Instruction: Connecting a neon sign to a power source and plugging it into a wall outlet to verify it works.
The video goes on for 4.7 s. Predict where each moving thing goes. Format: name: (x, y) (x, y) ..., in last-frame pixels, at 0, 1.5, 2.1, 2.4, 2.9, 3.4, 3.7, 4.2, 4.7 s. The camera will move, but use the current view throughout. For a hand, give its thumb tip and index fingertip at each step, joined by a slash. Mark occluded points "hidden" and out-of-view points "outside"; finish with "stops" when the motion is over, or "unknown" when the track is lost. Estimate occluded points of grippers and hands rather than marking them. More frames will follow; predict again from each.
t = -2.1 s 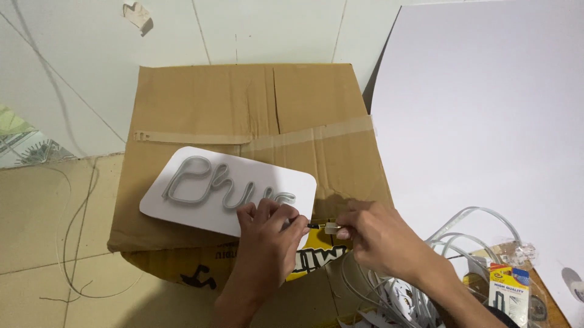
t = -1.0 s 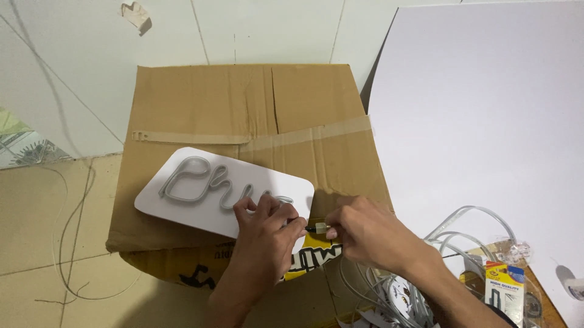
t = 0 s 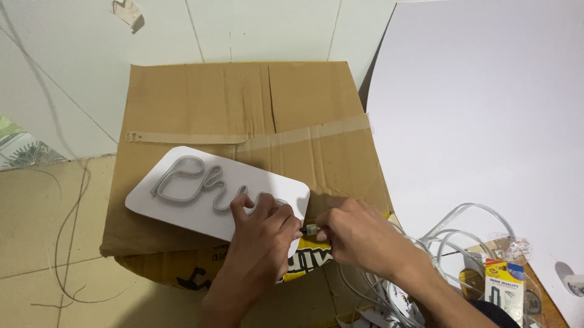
white power cord with plug: (313, 230) (315, 218) (315, 218) (314, 218) (312, 215) (312, 217) (313, 219) (306, 226) (307, 223)
left hand: (287, 231)/(291, 231) (300, 222)/(297, 217) (282, 224)/(281, 221) (200, 224)/(196, 220) (179, 223)/(176, 218) (292, 233)/(289, 219) (297, 224)/(293, 223) (284, 228)/(281, 236) (293, 225)/(294, 225)
right hand: (326, 231)/(341, 245) (332, 225)/(329, 235) (332, 231)/(332, 238) (325, 225)/(335, 234) (320, 224)/(323, 228) (329, 225)/(330, 232) (327, 224)/(337, 235) (328, 231)/(329, 238) (330, 238)/(323, 240)

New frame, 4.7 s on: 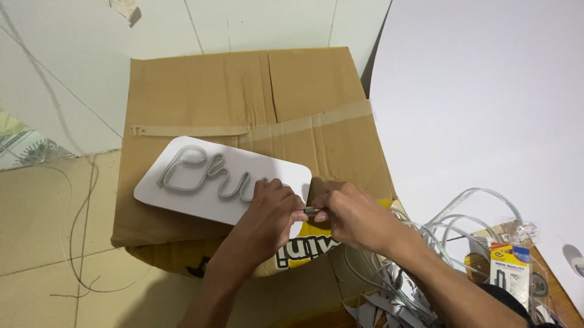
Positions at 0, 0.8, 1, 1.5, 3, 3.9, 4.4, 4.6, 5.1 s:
white neon sign board: (224, 184) (229, 187) (227, 187) (234, 185) (131, 133) outside outside outside outside
white power cord with plug: (312, 211) (333, 217) (350, 220) (396, 235) (334, 63) (127, 79) (131, 79) (130, 77) (104, 65)
left hand: (298, 214)/(299, 215) (257, 205)/(244, 189) (144, 199)/(133, 182) (164, 176)/(144, 177) outside/(19, 150) outside outside outside outside
right hand: (335, 226)/(328, 228) (331, 221)/(316, 204) (342, 232)/(335, 191) (414, 238)/(382, 247) outside outside outside outside outside

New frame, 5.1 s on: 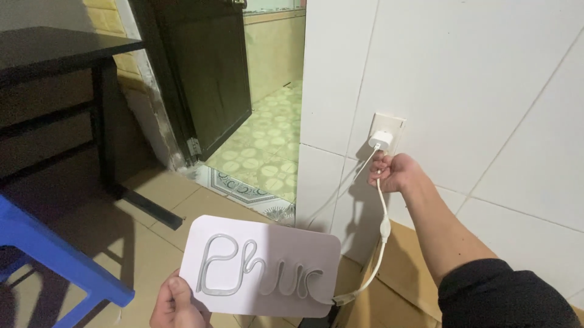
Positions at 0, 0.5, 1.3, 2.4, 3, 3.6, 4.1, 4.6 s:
white neon sign board: (260, 267) (258, 267) (257, 264) (252, 260) (244, 273) (227, 265) (223, 262) (229, 257)
white power cord with plug: (385, 228) (380, 227) (381, 224) (380, 217) (382, 223) (377, 220) (378, 219) (382, 223)
left hand: (176, 278)/(182, 269) (175, 277)/(185, 269) (172, 279)/(183, 269) (165, 280)/(177, 273) (143, 307)/(167, 313) (109, 319)/(126, 297) (113, 311)/outside (136, 304)/(149, 288)
right hand: (380, 168)/(381, 155) (374, 168)/(378, 157) (377, 163)/(383, 155) (379, 158)/(375, 148) (338, 302)/(337, 287) (352, 279)/(335, 278) (355, 278)/(337, 271) (343, 269)/(340, 273)

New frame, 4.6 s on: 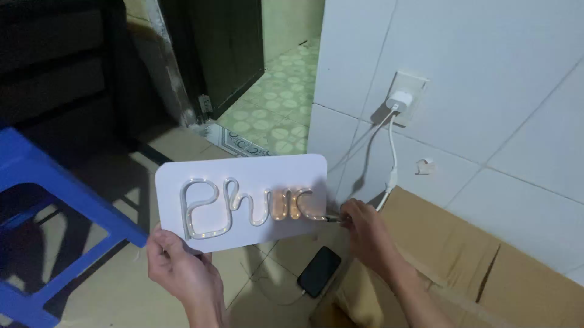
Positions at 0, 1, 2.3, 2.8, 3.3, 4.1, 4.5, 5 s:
white neon sign board: (243, 200) (241, 197) (237, 194) (235, 188) (231, 179) (224, 183) (223, 181) (235, 183)
left hand: (159, 233)/(170, 221) (153, 226)/(172, 238) (146, 227)/(152, 211) (152, 221)/(149, 210) (148, 224)/(141, 213) (158, 220)/(143, 209) (152, 221)/(139, 211) (159, 219)/(149, 207)
right hand: (349, 221)/(347, 225) (355, 225)/(343, 217) (339, 217)/(338, 217) (345, 224)/(340, 215) (336, 209)/(336, 206) (340, 223)/(332, 212) (342, 221)/(335, 212) (343, 218)/(339, 216)

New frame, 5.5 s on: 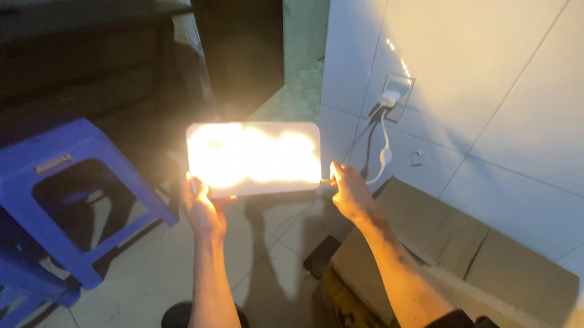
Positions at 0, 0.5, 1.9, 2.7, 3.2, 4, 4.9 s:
white neon sign board: (255, 159) (258, 155) (259, 160) (260, 158) (265, 162) (267, 166) (266, 160)
right hand: (339, 190)/(335, 186) (340, 186)/(341, 184) (341, 190)/(339, 187) (336, 191)/(336, 188) (349, 188)/(342, 182) (352, 182)/(340, 174) (348, 174)/(340, 167)

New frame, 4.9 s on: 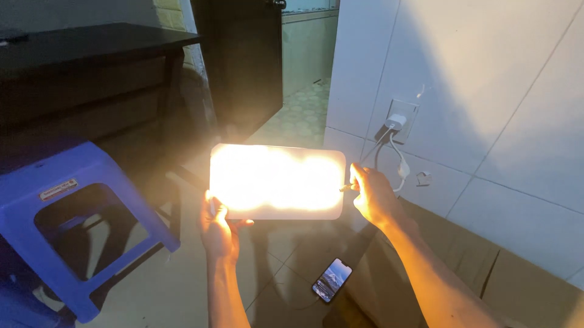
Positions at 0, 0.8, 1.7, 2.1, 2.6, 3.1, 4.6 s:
white neon sign board: (277, 182) (269, 178) (263, 176) (264, 178) (265, 182) (265, 181) (270, 186)
white power cord with plug: (403, 170) (402, 168) (405, 166) (402, 166) (400, 170) (400, 172) (393, 180)
left hand: (221, 206)/(208, 191) (216, 200)/(202, 192) (198, 194)/(214, 188) (206, 195)/(218, 198) (203, 195)/(207, 191) (204, 204)/(205, 195) (210, 200)/(216, 191)
right hand: (363, 196)/(355, 190) (357, 190)/(354, 181) (363, 190)/(355, 181) (366, 191)/(354, 182) (356, 197)/(350, 188) (355, 195)/(353, 191) (349, 207)/(345, 200)

